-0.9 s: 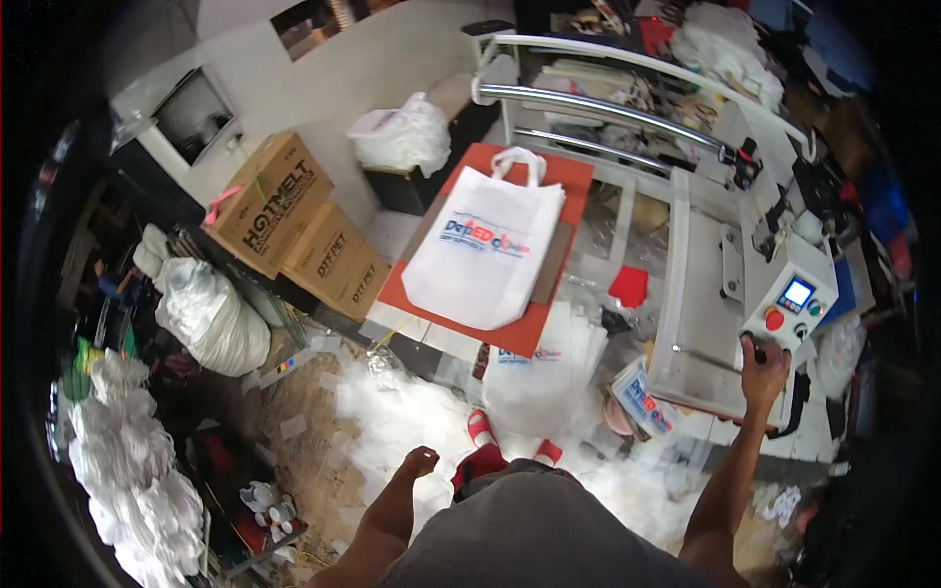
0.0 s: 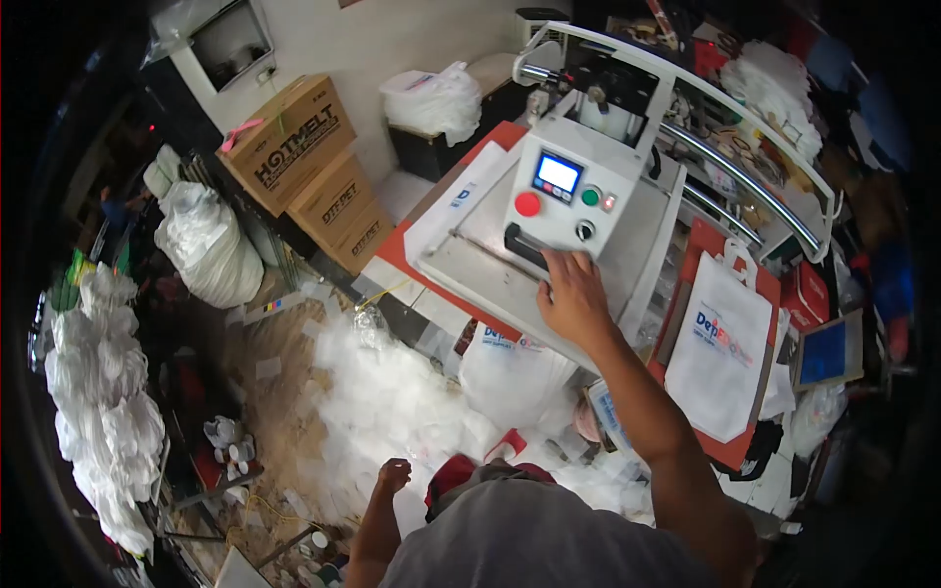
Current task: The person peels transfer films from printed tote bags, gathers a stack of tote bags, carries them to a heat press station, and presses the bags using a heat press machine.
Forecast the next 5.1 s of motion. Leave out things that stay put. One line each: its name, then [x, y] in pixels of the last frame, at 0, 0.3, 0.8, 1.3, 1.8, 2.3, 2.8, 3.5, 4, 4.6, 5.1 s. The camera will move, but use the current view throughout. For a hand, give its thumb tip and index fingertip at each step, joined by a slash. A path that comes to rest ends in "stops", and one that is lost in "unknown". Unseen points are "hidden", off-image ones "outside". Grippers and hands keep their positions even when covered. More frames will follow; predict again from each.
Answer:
white sliding heat press head: [566, 209] [511, 188] [492, 169] stops
clear transfer film: [720, 335] [720, 335] [720, 335] [720, 335] [716, 337] [556, 448] hidden hidden hidden hidden hidden
white printed tote bag: [512, 373] [512, 373] [512, 373] [512, 373] [512, 373] [512, 373] [510, 362] [507, 457] [708, 397] [722, 360] [720, 353]
left hand: [409, 462]/[409, 460] [404, 500]/[405, 498] [418, 527]/[421, 527] [499, 485]/[496, 481] [483, 512]/[479, 510] [441, 507]/[440, 505] [412, 562]/[411, 564] [450, 451]/[456, 452] [636, 390]/[634, 343] [699, 330]/[703, 312] [690, 320]/[691, 303]
right hand: [549, 281]/[550, 249] [485, 249]/[484, 216] [628, 347]/[628, 332] [759, 350]/[763, 347] [760, 348]/[766, 343] [592, 466]/[594, 455] [533, 381]/[549, 379] [546, 447]/[546, 439] [779, 412]/[787, 389] [761, 374]/[764, 364] [764, 368]/[767, 358]

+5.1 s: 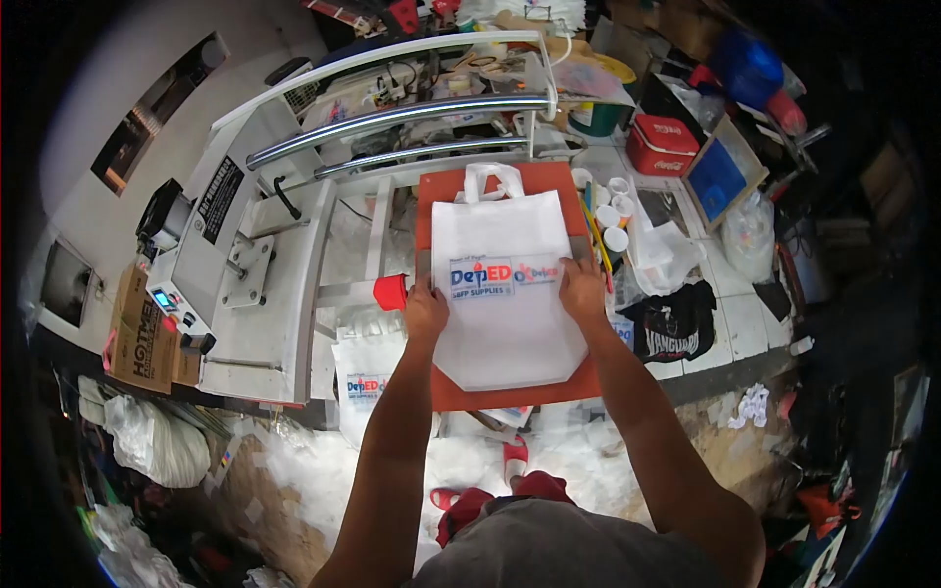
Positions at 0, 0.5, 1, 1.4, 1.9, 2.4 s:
white sliding heat press head: [231, 275] [231, 275] [231, 275] [238, 287] [249, 273] [292, 268]
left hand: [436, 287]/[428, 271] [365, 438]/[359, 426] [374, 551]/[378, 554] [321, 535]/[324, 533] [371, 564]/[376, 562] [326, 546]/[329, 545]
right hand: [568, 271]/[565, 258] [561, 294]/[559, 282] [361, 325]/[351, 313] [175, 374]/[171, 362] [189, 355]/[186, 342] [211, 366]/[213, 352]

